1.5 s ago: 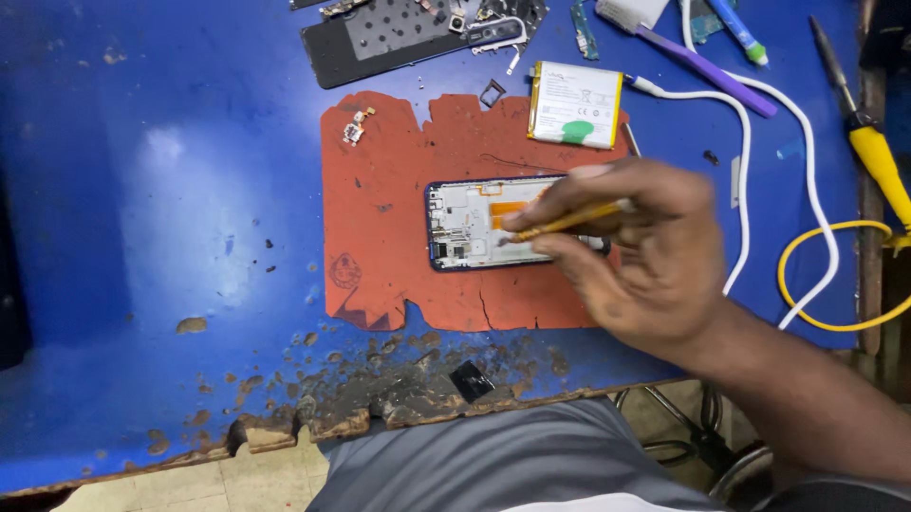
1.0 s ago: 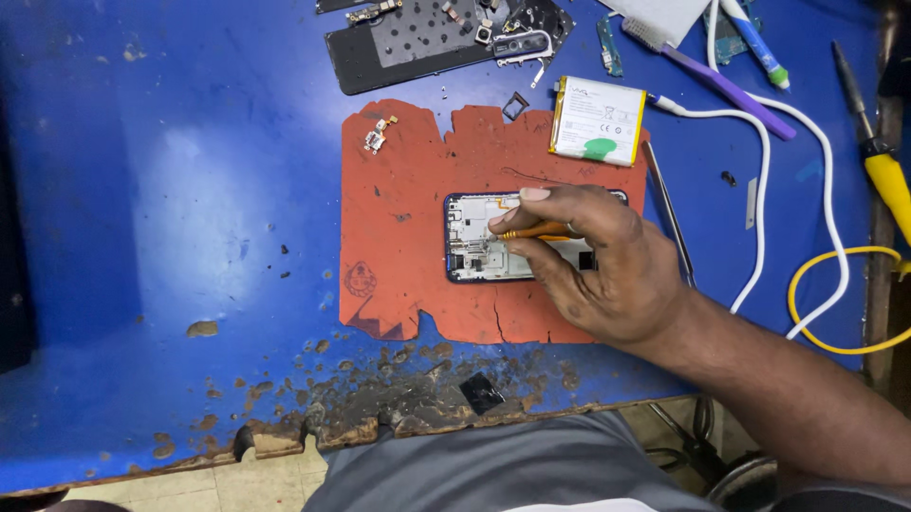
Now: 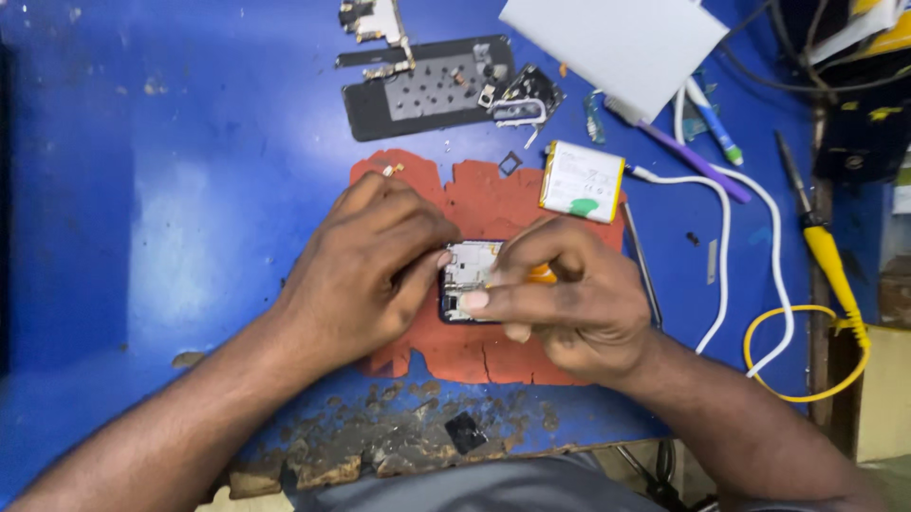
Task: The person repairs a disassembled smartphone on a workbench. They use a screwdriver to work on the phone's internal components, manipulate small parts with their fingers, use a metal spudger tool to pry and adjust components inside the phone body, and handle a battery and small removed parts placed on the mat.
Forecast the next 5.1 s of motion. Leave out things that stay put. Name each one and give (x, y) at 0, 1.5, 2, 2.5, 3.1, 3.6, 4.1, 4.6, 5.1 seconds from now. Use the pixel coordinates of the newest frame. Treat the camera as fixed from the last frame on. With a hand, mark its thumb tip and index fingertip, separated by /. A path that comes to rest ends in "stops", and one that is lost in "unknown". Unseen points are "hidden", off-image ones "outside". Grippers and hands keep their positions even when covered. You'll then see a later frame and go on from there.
gold precision screwdriver: (518, 280) (514, 281) (518, 287) (511, 284) (505, 295) (522, 276) (518, 280) (525, 287) (548, 271)
left hand: (433, 263)/(447, 242) (450, 269)/(456, 250) (460, 287)/(466, 265) (444, 293)/(455, 279) (440, 305)/(456, 293) (443, 310)/(459, 286) (450, 291)/(459, 274) (463, 301)/(466, 276) (336, 146)/(330, 141)
right hand: (520, 309)/(489, 294) (540, 288)/(497, 285) (535, 288)/(522, 276) (524, 279)/(511, 254) (516, 301)/(490, 300) (531, 293)/(489, 287) (528, 290)/(496, 282) (534, 286)/(530, 270) (556, 268)/(581, 248)

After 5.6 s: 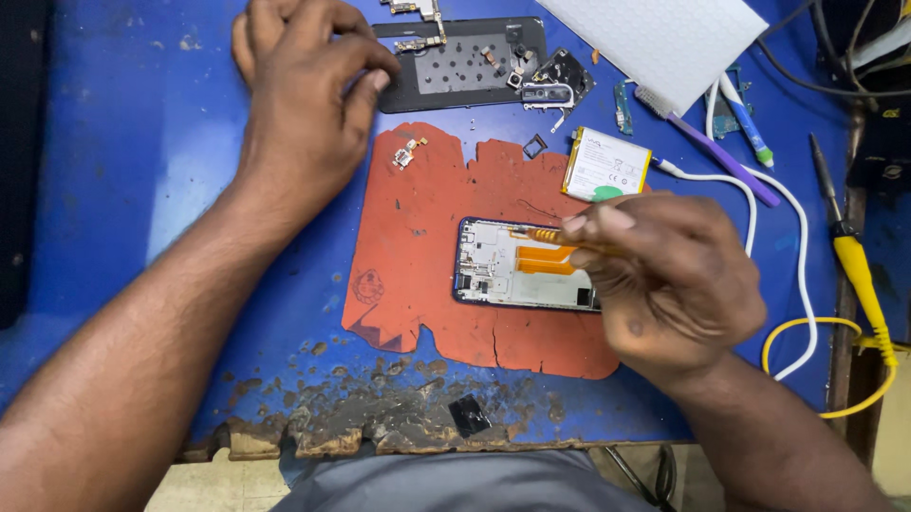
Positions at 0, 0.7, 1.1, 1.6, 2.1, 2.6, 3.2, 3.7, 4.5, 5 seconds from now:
gold precision screwdriver: (576, 240) (514, 262) (516, 264) (520, 264) (539, 255) (535, 269) (574, 218) (537, 222) (546, 221) (584, 198)
wide silver metal bracket: (478, 267) (478, 267) (478, 267) (481, 265) (377, 84) (349, 90) stops
small L-shaped metal bracket: hidden hidden hidden hidden hidden hidden (472, 278) (472, 278) (480, 281) (412, 194)
left hand: (372, 78)/(383, 81) (451, 289)/(465, 208) (453, 269)/(466, 230) (464, 267)/(465, 243) (348, 96)/(343, 92) (316, 98)/(309, 89) (433, 241)/(439, 216) (451, 285)/(461, 246) (462, 287)/(467, 266) (389, 209)/(388, 191)
right hand: (584, 237)/(607, 218) (522, 278)/(495, 259) (507, 282)/(498, 255) (504, 279)/(500, 252) (510, 259)/(507, 241) (506, 274)/(506, 258) (609, 182)/(603, 175) (563, 193)/(566, 187) (577, 184)/(577, 181) (628, 167)/(637, 161)

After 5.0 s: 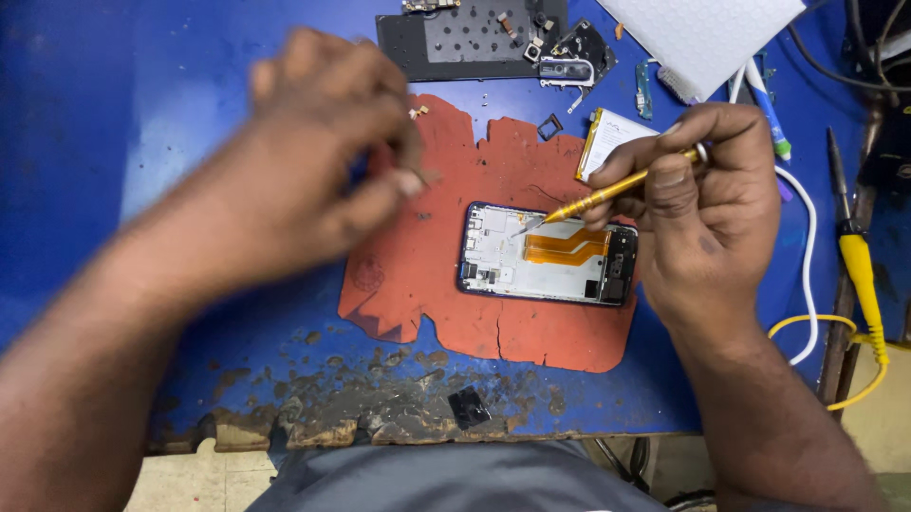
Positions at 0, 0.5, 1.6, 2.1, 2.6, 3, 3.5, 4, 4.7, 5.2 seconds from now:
gold precision screwdriver: (615, 189) (610, 180) (532, 248) (559, 233) (601, 218) (549, 252) (539, 259) (510, 304) (504, 308) (500, 307)
small L-shaped metal bracket: (424, 176) (302, 97) stops
left hand: (398, 192)/(398, 172) (273, 91)/(273, 77) (453, 304)/(472, 206) (456, 276)/(448, 270) (449, 284)/(459, 265) (455, 284)/(450, 265) (447, 293)/(448, 261) (443, 290)/(438, 260) (433, 284)/(437, 254) (426, 278)/(435, 261)
right hand: (670, 158)/(676, 151) (622, 185)/(682, 150) (551, 249)/(589, 227) (580, 244)/(613, 213) (594, 224)/(588, 168) (524, 315)/(524, 210) (507, 315)/(513, 234) (499, 295)/(485, 274) (501, 298)/(487, 275) (491, 303)/(481, 278)

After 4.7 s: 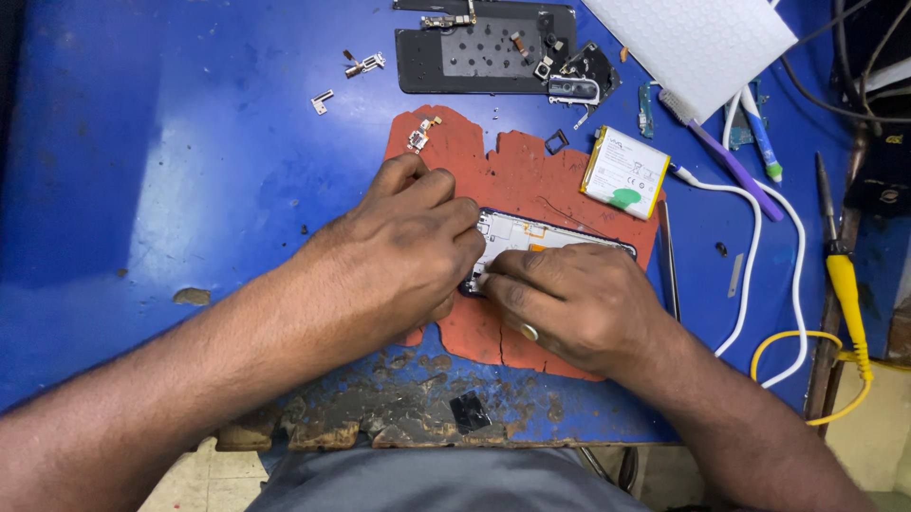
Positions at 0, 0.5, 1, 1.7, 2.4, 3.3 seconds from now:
gold precision screwdriver: (512, 313) (509, 312) (514, 312) (507, 312) (506, 310) (505, 290)
left hand: (444, 287)/(449, 258) (438, 281)/(447, 265) (433, 298)/(444, 268) (417, 283)/(419, 251) (416, 269)/(418, 244) (425, 294)/(412, 268)
right hand: (509, 303)/(497, 280) (499, 308)/(491, 283) (502, 305)/(497, 282) (496, 308)/(491, 282) (491, 306)/(483, 282) (474, 290)/(488, 264)

